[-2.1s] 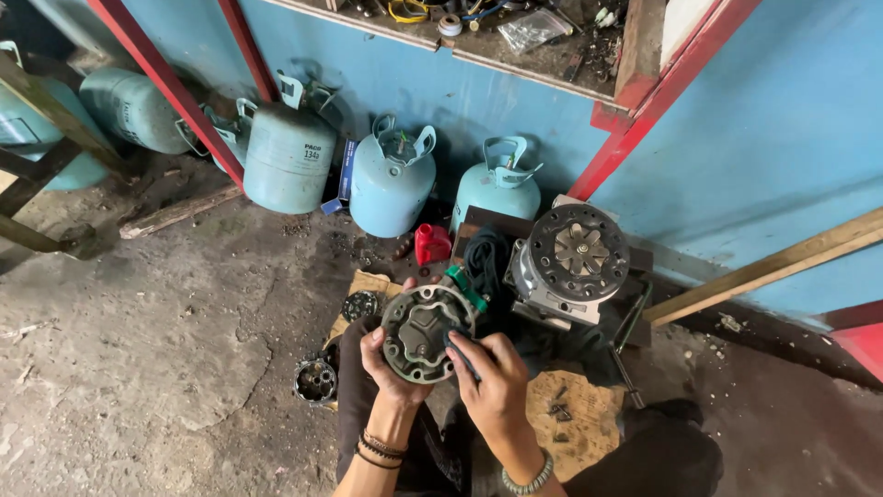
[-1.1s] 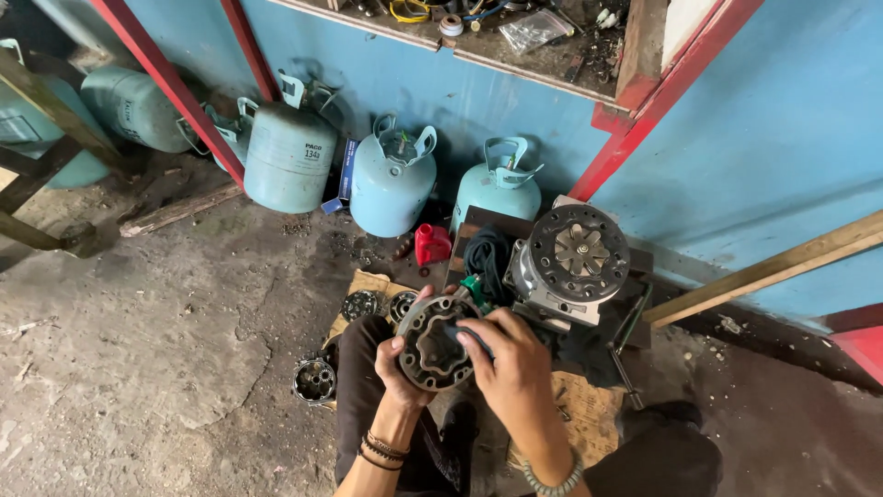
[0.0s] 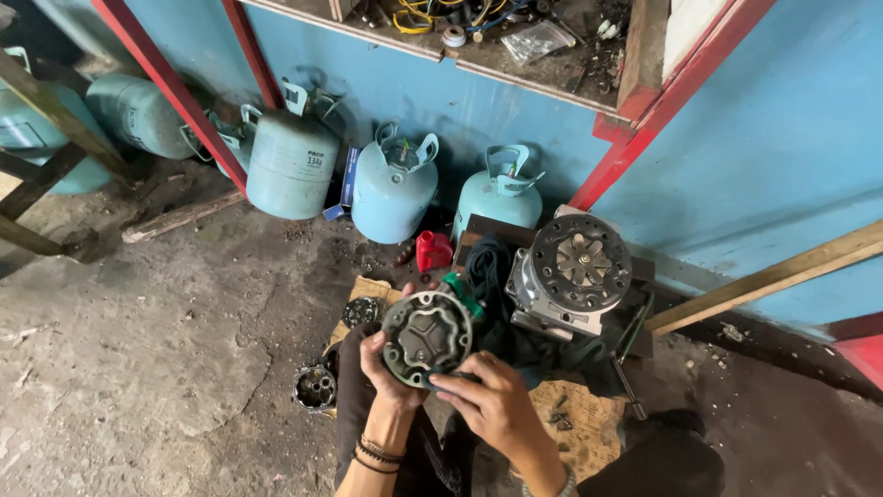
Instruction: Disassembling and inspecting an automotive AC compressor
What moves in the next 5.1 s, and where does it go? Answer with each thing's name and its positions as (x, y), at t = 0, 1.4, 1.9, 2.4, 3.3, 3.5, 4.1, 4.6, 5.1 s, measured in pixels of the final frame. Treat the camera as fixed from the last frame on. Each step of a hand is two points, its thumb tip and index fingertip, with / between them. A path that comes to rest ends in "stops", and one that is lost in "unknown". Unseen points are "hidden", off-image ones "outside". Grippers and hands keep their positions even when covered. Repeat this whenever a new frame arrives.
round metal compressor head with green port caps: (426, 337) (433, 351) (442, 357) (443, 373) (456, 386) (457, 381) (503, 366) (521, 391) (519, 394)
dark blue-green rag: (513, 342) (536, 348) stops
left hand: (379, 335)/(413, 286) (373, 347)/(413, 289) (384, 359)/(424, 294) (389, 380)/(431, 308) (409, 410)/(450, 325) (417, 409)/(456, 323) (425, 342)/(425, 329) (442, 380)/(474, 328) (522, 397)/(523, 311)
right hand: (441, 391)/(434, 377) (497, 386)/(502, 370) (466, 407)/(496, 418) (484, 408)/(493, 406) (491, 400)/(486, 371) (481, 398)/(481, 369) (524, 400)/(547, 392) (555, 434)/(571, 431) (547, 438)/(568, 439)

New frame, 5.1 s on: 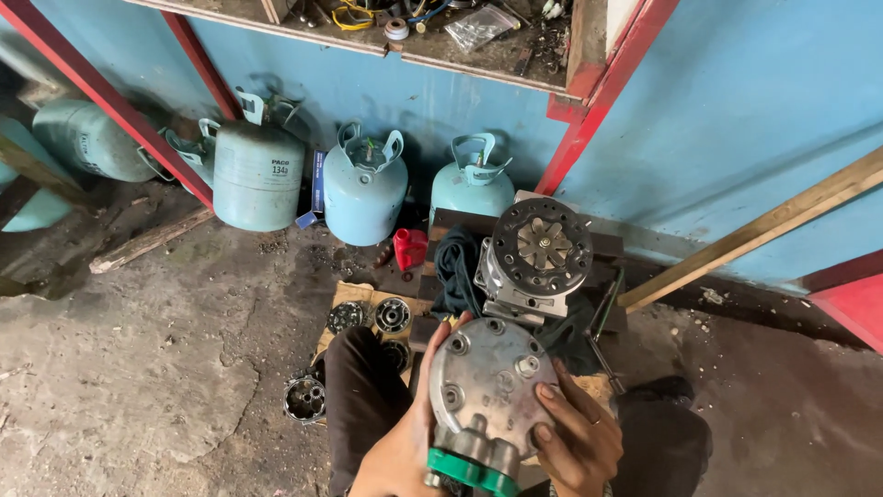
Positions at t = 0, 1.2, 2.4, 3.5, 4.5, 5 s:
round metal compressor head with green port caps: (493, 385) (369, 331) (409, 320) (417, 335) (401, 340) (427, 374)
dark blue-green rag: (461, 293) (461, 293) (444, 346) (465, 353) (437, 345) (419, 327)
left hand: (490, 389)/(493, 300) (309, 351)/(350, 300) (365, 339)/(385, 316) (385, 356)/(407, 351) (391, 372)/(415, 322) (414, 392)/(434, 364)
right hand: (524, 426)/(543, 426) (471, 386)/(511, 374) (410, 443)/(420, 358) (441, 384)/(452, 367) (413, 434)/(410, 337) (422, 397)/(394, 347)

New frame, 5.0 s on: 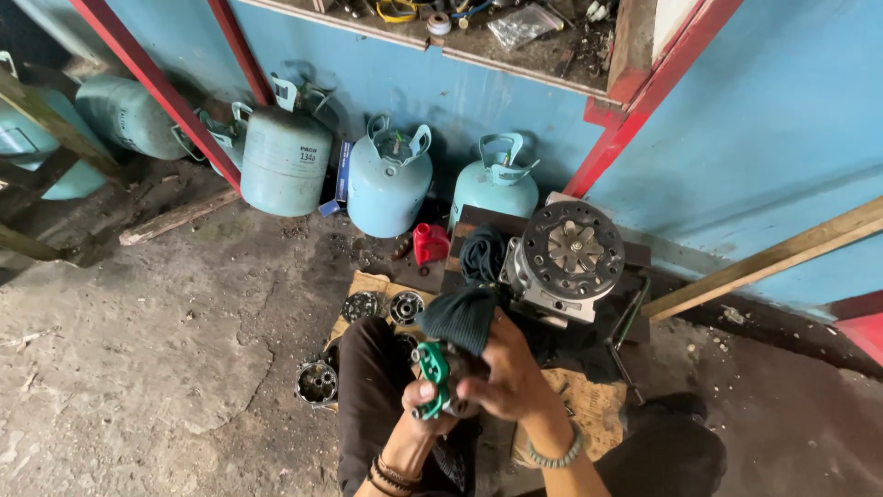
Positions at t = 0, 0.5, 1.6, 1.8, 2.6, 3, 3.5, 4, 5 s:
round metal compressor head with green port caps: (447, 370) (441, 350) (431, 335) (436, 336) (405, 307) (406, 319) (431, 319) (448, 320) (501, 417)
dark blue-green rag: (462, 318) (492, 304) (492, 340) (489, 321) (494, 295) (555, 320) stops
left hand: (433, 386)/(454, 361) (389, 347)/(427, 322) (399, 338)/(408, 330) (403, 342)/(410, 333) (362, 323)/(376, 307) (358, 329)/(372, 318) (377, 322)/(392, 315) (400, 318)/(414, 286) (492, 380)/(504, 363)
right hand: (456, 389)/(424, 339) (501, 337)/(489, 342) (475, 382)/(467, 364) (486, 360)/(455, 311) (475, 321)/(472, 319) (435, 326)/(436, 308) (454, 359)/(453, 335) (471, 371)/(469, 346) (526, 439)/(510, 410)

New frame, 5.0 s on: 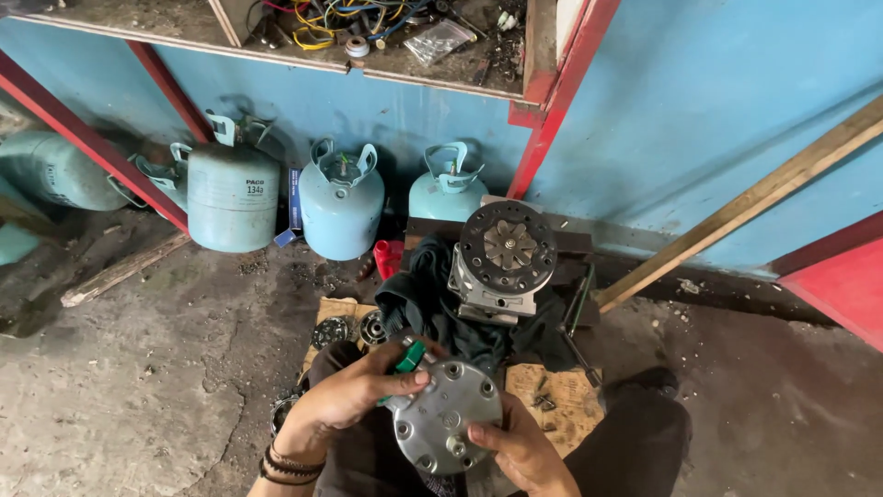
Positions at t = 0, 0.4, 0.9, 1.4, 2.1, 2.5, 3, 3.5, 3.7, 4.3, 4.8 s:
round metal compressor head with green port caps: (447, 414) (454, 412) (471, 402) (483, 399) (488, 404) (494, 407) (502, 402) (503, 404) stops
left hand: (427, 378)/(443, 360) (441, 364)/(449, 369) (451, 334)/(476, 338) (479, 355)/(503, 319) (499, 381)/(517, 351) (490, 381)/(529, 340) (513, 403)/(531, 331) (493, 367)/(502, 354) (494, 358)/(497, 348) (496, 370)/(500, 337) (493, 372)/(506, 330)
right hand: (475, 432)/(461, 407) (471, 432)/(466, 382) (489, 425)/(487, 383) (502, 432)/(509, 385) (499, 435)/(514, 378) (501, 443)/(521, 379) (507, 444)/(532, 383) (509, 437)/(523, 381) (506, 433)/(525, 376) (510, 441)/(526, 383) (499, 438)/(517, 367)

